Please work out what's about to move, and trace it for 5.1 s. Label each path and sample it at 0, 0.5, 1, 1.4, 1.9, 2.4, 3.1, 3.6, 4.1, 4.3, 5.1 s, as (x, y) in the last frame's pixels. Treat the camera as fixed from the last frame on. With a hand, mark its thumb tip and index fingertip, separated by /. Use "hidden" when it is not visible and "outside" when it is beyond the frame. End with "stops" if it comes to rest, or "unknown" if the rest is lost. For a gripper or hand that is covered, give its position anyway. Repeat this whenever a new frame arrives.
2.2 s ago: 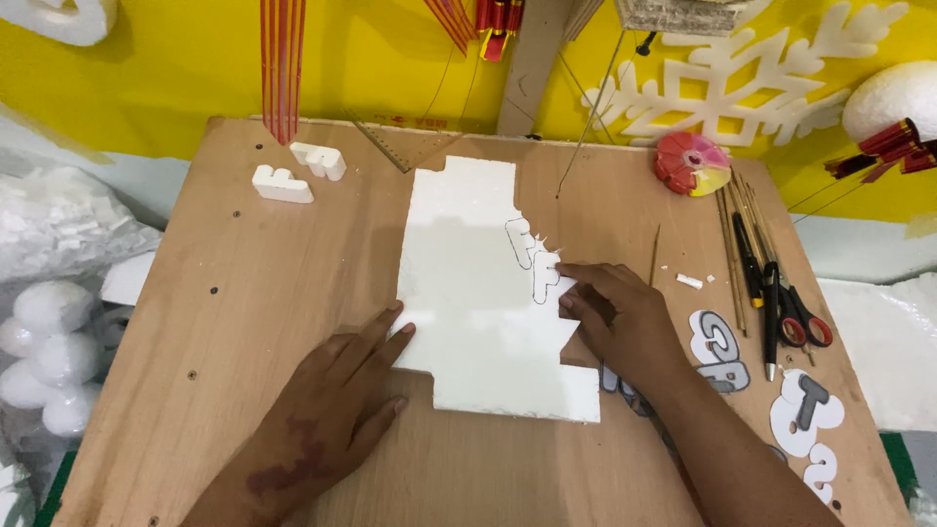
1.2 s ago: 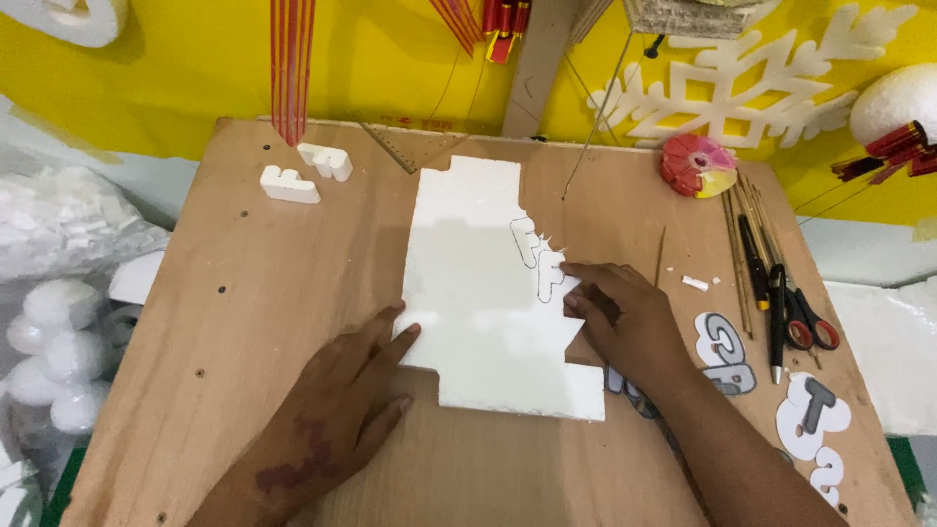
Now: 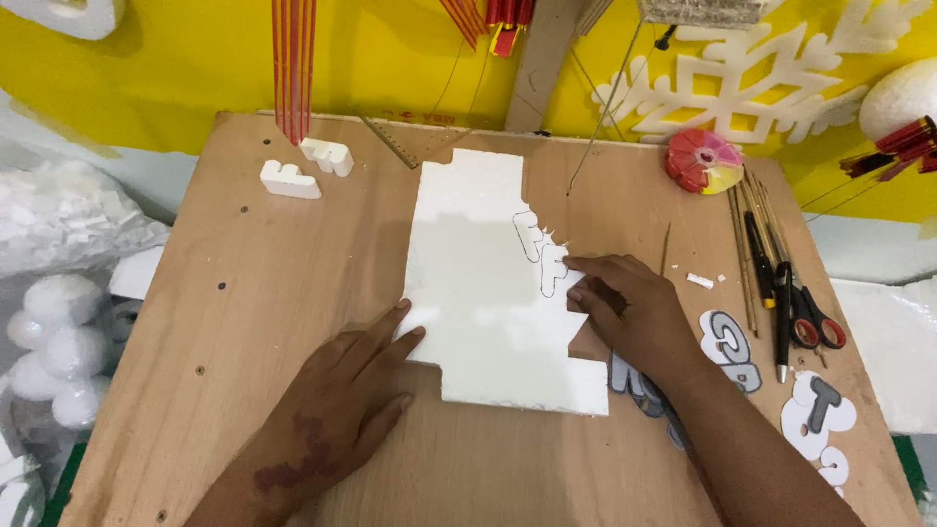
white foam sheet with traced letters: (490, 283) (490, 280) (490, 279) (489, 277) (489, 276) (486, 275) (483, 276) (481, 279) (471, 320) (469, 320) (462, 329)
small white foam offcut: hidden hidden hidden hidden hidden hidden hidden (548, 237) (548, 237) (545, 240) (722, 243)
left hand: (406, 393)/(419, 335) (405, 393)/(420, 333) (404, 395)/(420, 329) (405, 394)/(420, 329) (406, 395)/(419, 328) (405, 391)/(413, 330) (397, 384)/(410, 333) (397, 380)/(407, 337) (402, 404)/(398, 342) (399, 400)/(403, 340) (384, 381)/(386, 324)
right hand: (576, 294)/(567, 260) (578, 295)/(566, 260) (580, 293)/(566, 259) (578, 291)/(566, 258) (577, 289)/(564, 256) (574, 289)/(562, 255) (571, 289)/(559, 256) (569, 291)/(556, 257) (593, 283)/(585, 283) (552, 261)/(548, 222) (722, 239)/(729, 228)

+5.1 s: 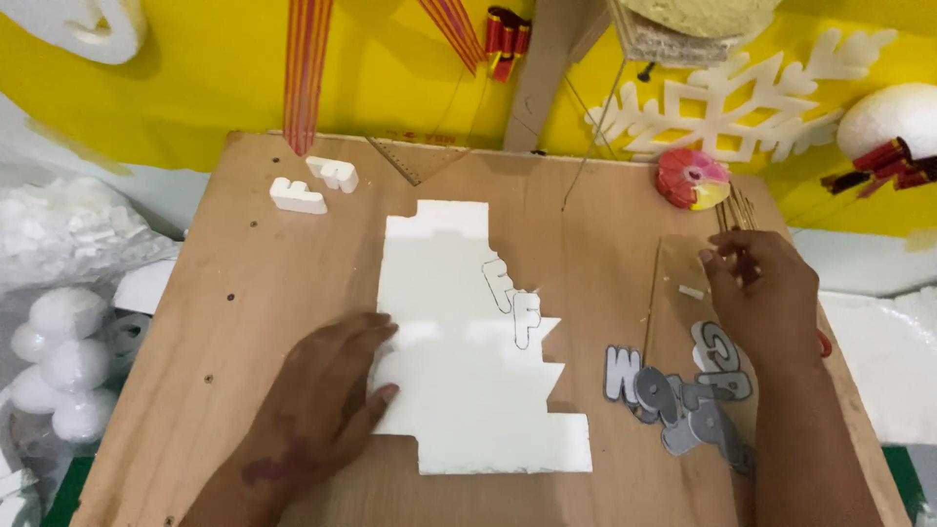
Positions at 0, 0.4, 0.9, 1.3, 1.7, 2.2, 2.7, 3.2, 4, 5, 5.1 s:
white foam sheet with traced letters: (463, 337) (462, 337) (463, 338) (464, 337) (477, 332) (486, 327) (483, 320) (492, 314) (500, 306) stops
small white foam offcut: (707, 256) (709, 257) (737, 259) (753, 253) stops
thin wooden stick: (653, 297) (653, 297) (698, 291) stops
left hand: (388, 387)/(390, 332) (357, 368)/(371, 357) (376, 396)/(382, 348) (383, 426)/(377, 346) (395, 445)/(394, 343) (407, 426)/(407, 345) (416, 329)/(411, 213) (424, 319)/(414, 227) (427, 311)/(421, 238) stops
right hand: (708, 253)/(715, 242) (599, 357)/(600, 356) (630, 345)/(637, 348) (620, 375)/(631, 360) (574, 453)/(568, 363) (575, 389)/(575, 351) (572, 318)/(568, 260) (567, 305)/(563, 262) stops

